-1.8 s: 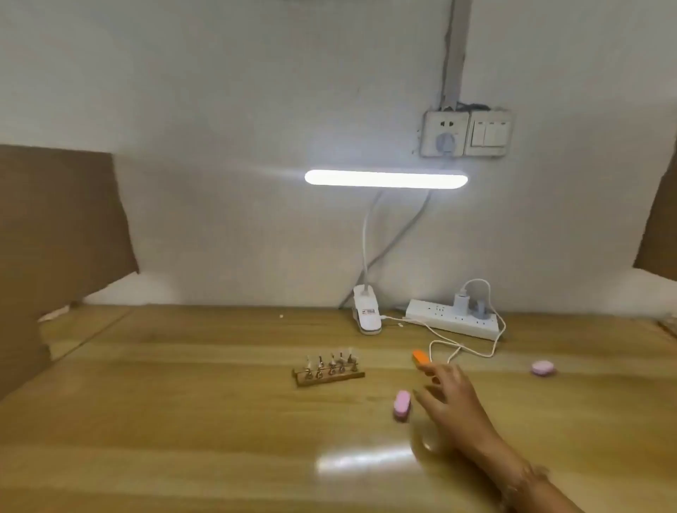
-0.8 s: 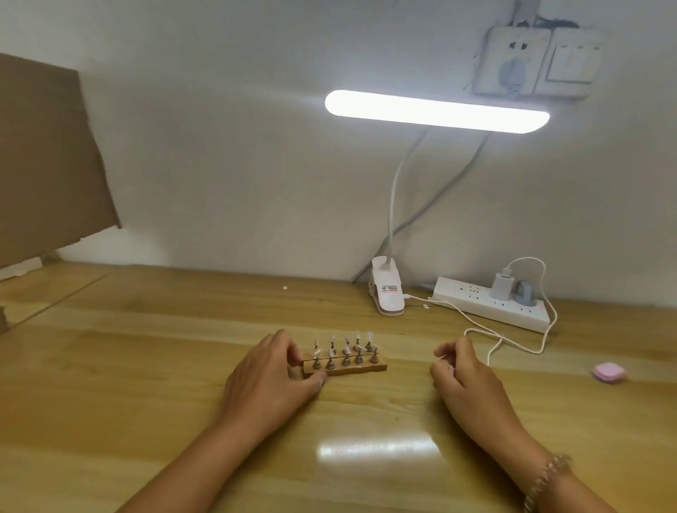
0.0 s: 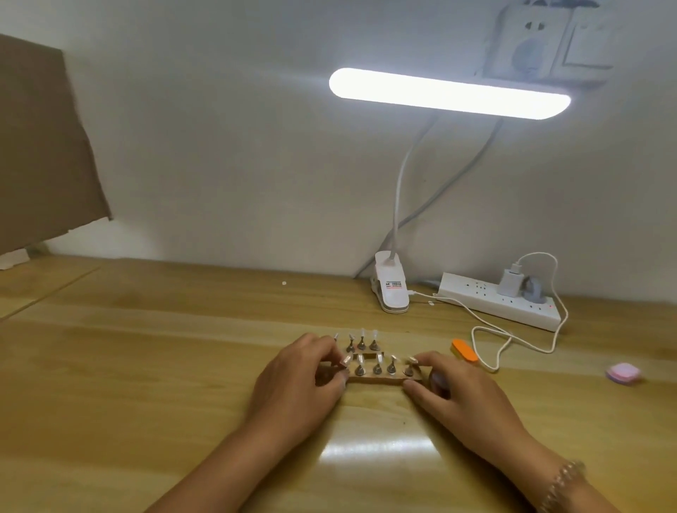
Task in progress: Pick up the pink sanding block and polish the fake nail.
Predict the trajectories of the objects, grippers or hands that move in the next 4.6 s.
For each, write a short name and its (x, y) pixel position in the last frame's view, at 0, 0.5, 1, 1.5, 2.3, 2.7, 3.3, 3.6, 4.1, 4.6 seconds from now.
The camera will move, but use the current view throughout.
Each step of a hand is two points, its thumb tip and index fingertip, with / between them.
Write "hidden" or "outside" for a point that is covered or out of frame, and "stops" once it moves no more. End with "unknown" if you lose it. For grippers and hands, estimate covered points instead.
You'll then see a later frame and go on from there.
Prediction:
pink and purple oblong sanding block: (438, 381) (460, 361) (396, 388) (394, 398) (394, 396) (397, 399) (387, 402) (390, 395) (398, 388) (424, 372)
fake nail on a metal holder: (345, 363) (365, 378) hidden hidden hidden hidden hidden hidden hidden (387, 393)
left hand: (350, 371)/(344, 371) (354, 394)/(362, 386) (384, 401)/(390, 409) (378, 400)/(388, 406) (383, 402)/(392, 407) (378, 398)/(387, 406) (377, 393)/(386, 405) (378, 395)/(385, 413) (381, 398)/(392, 415) (380, 396)/(390, 403)
right hand: (401, 384)/(406, 365) (449, 374)/(456, 355) (397, 411)/(385, 368) (386, 428)/(389, 388) (385, 416)/(397, 399) (395, 411)/(400, 398) (382, 421)/(388, 397) (385, 419)/(393, 390) (385, 418)/(397, 389) (414, 383)/(425, 375)

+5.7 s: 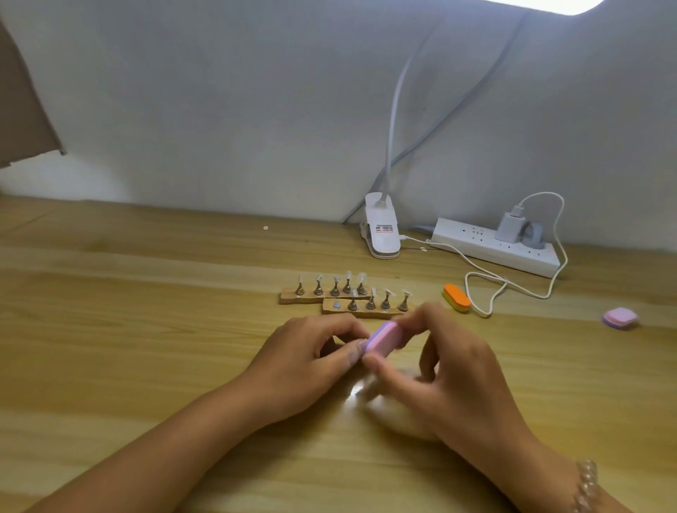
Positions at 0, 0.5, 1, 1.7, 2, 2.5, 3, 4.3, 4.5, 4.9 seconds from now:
pink and purple oblong sanding block: (382, 340) (393, 331) (375, 342) (378, 342) (377, 346) (373, 351) (390, 333) (406, 320) (398, 326) (396, 330)
left hand: (367, 342)/(376, 353) (365, 344)/(373, 353) (360, 344)/(373, 347) (362, 338)/(370, 340) (364, 339)/(373, 339) (363, 335)/(370, 340) (366, 338)/(371, 340) (368, 342)/(375, 344) (365, 336)/(374, 336) (367, 344)/(372, 345)
right hand: (365, 369)/(393, 339) (371, 363)/(403, 336) (363, 365)/(382, 340) (366, 366)/(386, 339) (364, 363)/(390, 340) (361, 372)/(383, 348) (372, 355)/(400, 334) (391, 340)/(412, 321) (390, 348)/(405, 319) (376, 354)/(401, 329)

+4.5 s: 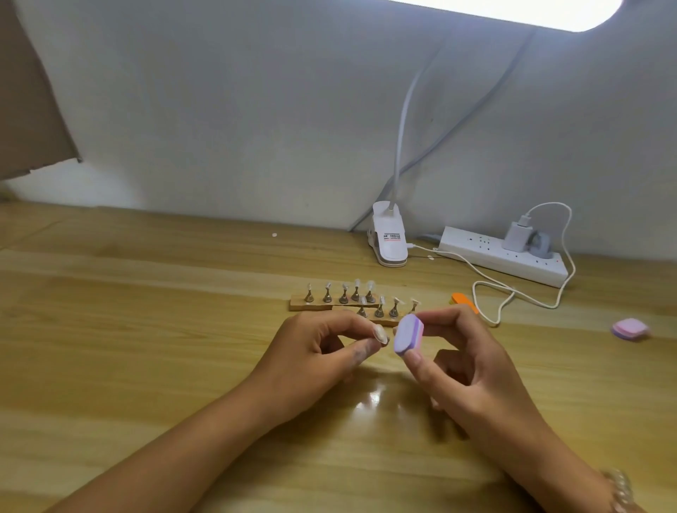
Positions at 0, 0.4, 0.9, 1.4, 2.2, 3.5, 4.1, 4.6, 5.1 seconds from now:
pink and purple oblong sanding block: (408, 334) (406, 338) (389, 352) (388, 354) (399, 338) (386, 354) (405, 343) (398, 340) (410, 333)
left hand: (375, 344)/(384, 344) (376, 351)/(381, 353) (375, 348)/(393, 350) (374, 360)/(396, 355) (374, 351)/(385, 354) (378, 356)/(394, 361) (383, 364)/(389, 364) (373, 343)/(383, 357) (372, 346)/(381, 346)
right hand: (400, 356)/(415, 327) (386, 362)/(411, 337) (383, 371)/(390, 334) (380, 368)/(388, 343) (385, 359)/(404, 341) (378, 369)/(387, 336) (386, 355)/(407, 341) (385, 360)/(402, 337) (393, 355)/(417, 332)

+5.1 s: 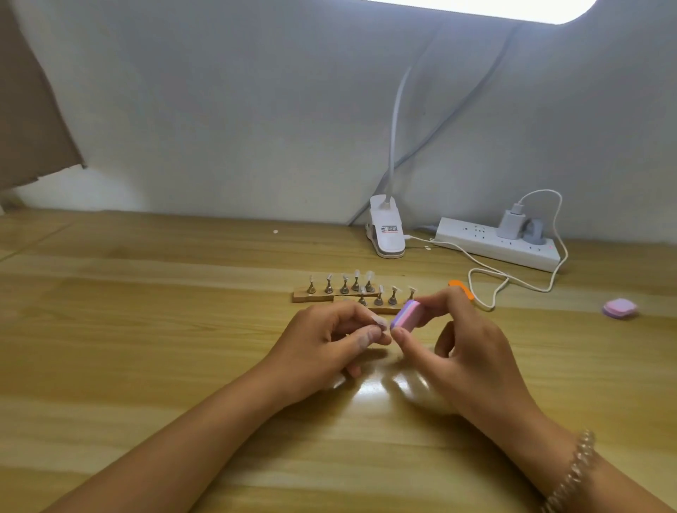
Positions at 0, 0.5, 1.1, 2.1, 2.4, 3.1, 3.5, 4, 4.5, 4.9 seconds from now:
pink and purple oblong sanding block: (407, 316) (396, 321) (399, 322) (387, 336) (398, 323) (419, 306) (401, 321) (411, 310) (380, 343) (400, 321)
right hand: (391, 337)/(414, 315) (380, 346)/(398, 319) (387, 341)/(400, 317) (374, 356)/(394, 329) (382, 342)/(403, 320) (405, 324)/(421, 298) (384, 344)/(401, 312) (398, 330)/(415, 303) (374, 365)/(392, 336) (383, 345)/(407, 322)

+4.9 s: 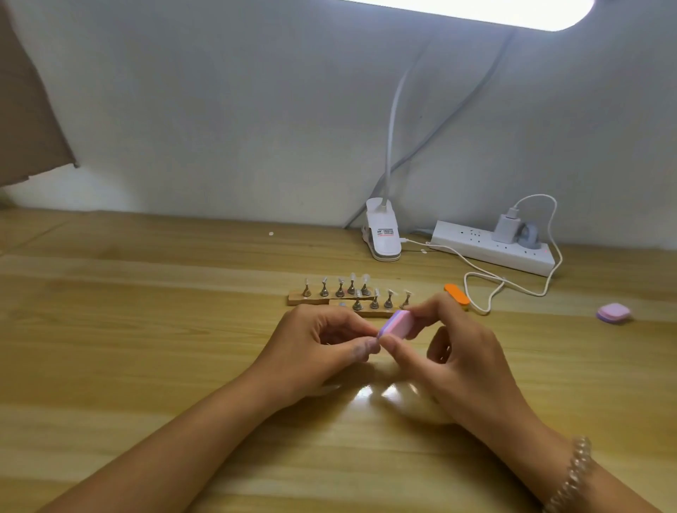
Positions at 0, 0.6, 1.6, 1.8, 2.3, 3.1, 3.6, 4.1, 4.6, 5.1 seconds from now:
pink and purple oblong sanding block: (396, 326) (386, 340) (384, 329) (386, 329) (384, 333) (383, 332) (384, 335) (391, 322) (379, 340) (377, 342)
left hand: (371, 346)/(382, 335) (370, 344)/(380, 336) (367, 322)/(385, 335) (367, 334)/(390, 332) (363, 333)/(379, 342) (364, 328)/(385, 327) (369, 336)/(385, 334) (369, 331)/(378, 340) (368, 340)/(385, 340) (363, 333)/(379, 342)
right hand: (378, 350)/(403, 327) (374, 359)/(391, 334) (380, 358)/(376, 306) (380, 359)/(379, 308) (376, 360)/(379, 314) (380, 360)/(376, 308) (376, 363)/(382, 320) (377, 350)/(391, 320) (369, 360)/(381, 326) (370, 360)/(382, 329)

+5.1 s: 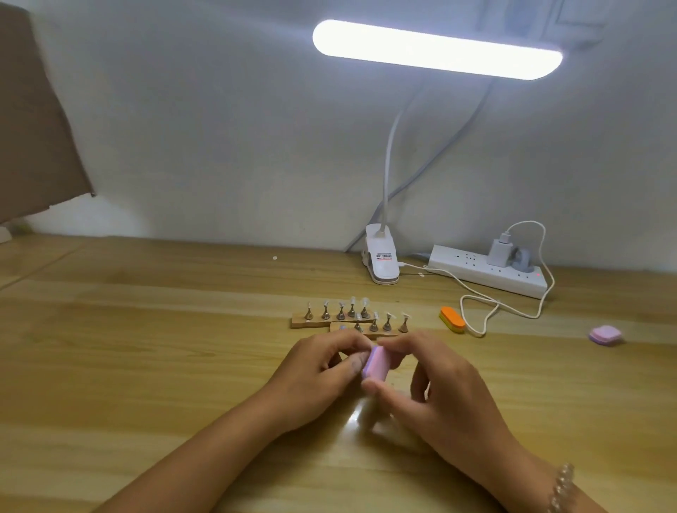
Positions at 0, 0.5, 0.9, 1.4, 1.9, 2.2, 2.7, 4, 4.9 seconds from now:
pink and purple oblong sanding block: (376, 364) (376, 359) (390, 348) (380, 362) (374, 361) (378, 357) (379, 355) (387, 350) (378, 362)
left hand: (363, 355)/(378, 364) (366, 355)/(377, 361) (372, 361)/(383, 366) (368, 356)/(380, 362) (369, 354)/(379, 360) (368, 356)/(377, 359) (365, 362)/(379, 362) (367, 355)/(376, 346) (365, 357)/(378, 348)
right hand: (369, 381)/(380, 351) (366, 377)/(381, 349) (375, 369)/(391, 345) (369, 378)/(384, 349) (367, 378)/(380, 349) (369, 377)/(382, 343) (369, 369)/(385, 347) (371, 375)/(396, 352) (366, 386)/(393, 360)

